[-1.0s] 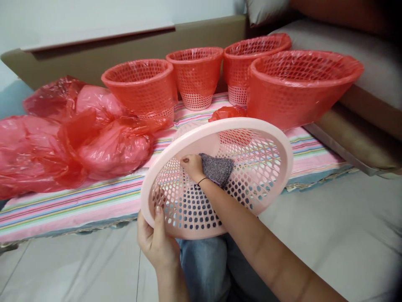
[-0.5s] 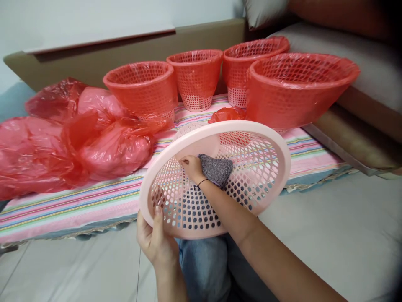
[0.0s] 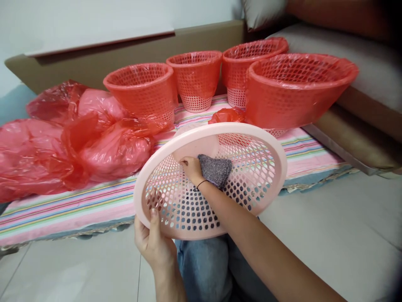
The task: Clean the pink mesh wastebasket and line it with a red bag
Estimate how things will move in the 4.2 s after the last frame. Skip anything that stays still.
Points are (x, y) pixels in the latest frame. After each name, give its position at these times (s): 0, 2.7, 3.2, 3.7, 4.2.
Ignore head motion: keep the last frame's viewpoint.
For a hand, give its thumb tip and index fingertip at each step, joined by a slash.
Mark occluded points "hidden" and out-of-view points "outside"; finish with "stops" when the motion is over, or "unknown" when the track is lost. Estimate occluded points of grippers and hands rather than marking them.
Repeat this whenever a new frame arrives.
pink mesh wastebasket: (210, 179) (206, 181) (206, 182) (215, 181) (229, 175)
left hand: (155, 205)/(146, 197) (157, 212)/(149, 201) (156, 212)/(147, 201) (169, 211)/(162, 198) (192, 210)/(180, 198)

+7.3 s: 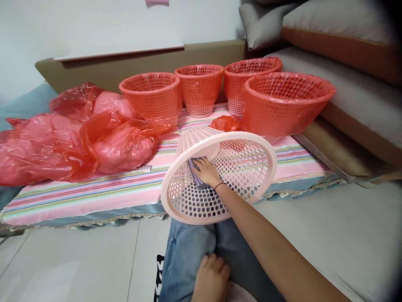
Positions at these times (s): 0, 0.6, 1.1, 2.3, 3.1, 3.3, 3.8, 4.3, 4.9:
pink mesh wastebasket: (218, 174) (219, 175) (218, 172) (217, 173) (218, 174) (218, 175) (221, 177) (225, 182) (218, 173)
gray and purple cleaning cloth: (199, 171) (199, 170) (206, 201) (208, 223) (206, 167) (206, 176) (215, 228) (200, 172) (195, 167)

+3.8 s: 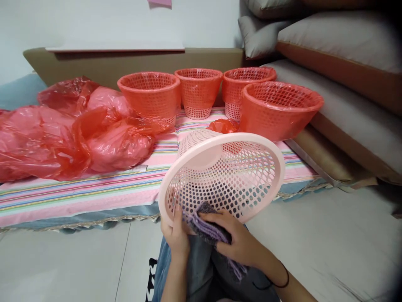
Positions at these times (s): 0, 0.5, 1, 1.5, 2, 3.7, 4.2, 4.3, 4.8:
gray and purple cleaning cloth: (212, 229) (197, 173) (192, 168) (197, 191) (216, 198) (215, 202) stops
left hand: (179, 202)/(171, 191) (180, 198)/(164, 182) (190, 205)/(175, 198) (185, 205)/(175, 199) (187, 203)/(180, 198) (186, 205)/(179, 199) (187, 205)/(180, 199) (187, 205)/(179, 199) (190, 206)/(180, 195)
right hand: (220, 239)/(200, 213) (193, 176)/(189, 165) (189, 170)/(186, 162) (198, 197)/(189, 183) (219, 202)/(205, 184) unknown

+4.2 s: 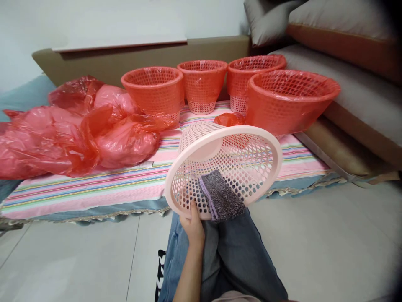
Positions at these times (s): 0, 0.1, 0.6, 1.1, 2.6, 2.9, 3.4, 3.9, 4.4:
gray and purple cleaning cloth: (220, 196) (220, 196) (219, 196) (213, 196) (217, 191) (214, 199) (221, 167) (203, 165) (207, 186)

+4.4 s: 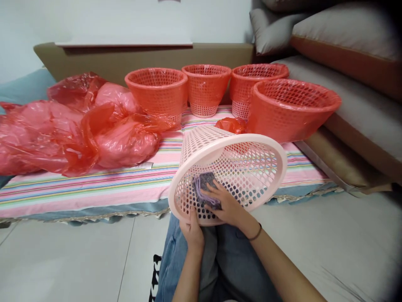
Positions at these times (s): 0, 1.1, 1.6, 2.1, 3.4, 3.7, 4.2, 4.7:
pink mesh wastebasket: (225, 176) (235, 180) (229, 179) (223, 176) stops
gray and purple cleaning cloth: (207, 190) (208, 168) (203, 173) (199, 165) (202, 188) (200, 188) (198, 188) (204, 196)
left hand: (191, 205)/(185, 196) (195, 199)/(186, 180) (197, 210)/(186, 201) (192, 203)/(181, 194) stops
right hand: (204, 206)/(200, 191) (201, 168)/(200, 161) (194, 177)/(195, 165) (191, 171)/(190, 163) (197, 174)/(194, 164) (188, 175)/(187, 170) (188, 179)/(191, 169) (194, 198)/(196, 179)

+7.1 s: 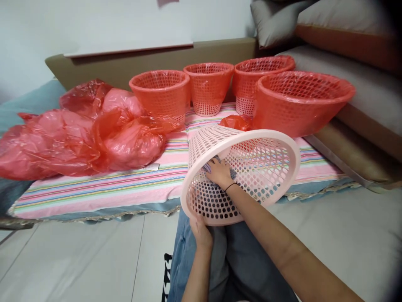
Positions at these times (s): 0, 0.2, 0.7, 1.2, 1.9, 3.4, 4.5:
pink mesh wastebasket: (237, 174) (239, 172) (242, 174) (231, 178) (243, 180) (231, 180) (230, 179)
gray and purple cleaning cloth: (210, 166) (210, 167) (223, 194) (217, 232) (230, 192) (220, 205) (222, 194)
left hand: (198, 209)/(189, 193) (215, 208)/(196, 192) (212, 210)/(199, 195) (195, 210)/(181, 195) (194, 208)/(189, 192) (189, 200)/(184, 184) (189, 202)/(183, 190)
right hand: (207, 171)/(205, 161) (205, 171)/(206, 160) (223, 205)/(215, 189) (228, 255)/(207, 224) (223, 202)/(221, 185) (222, 212)/(213, 197) (222, 203)/(214, 193)

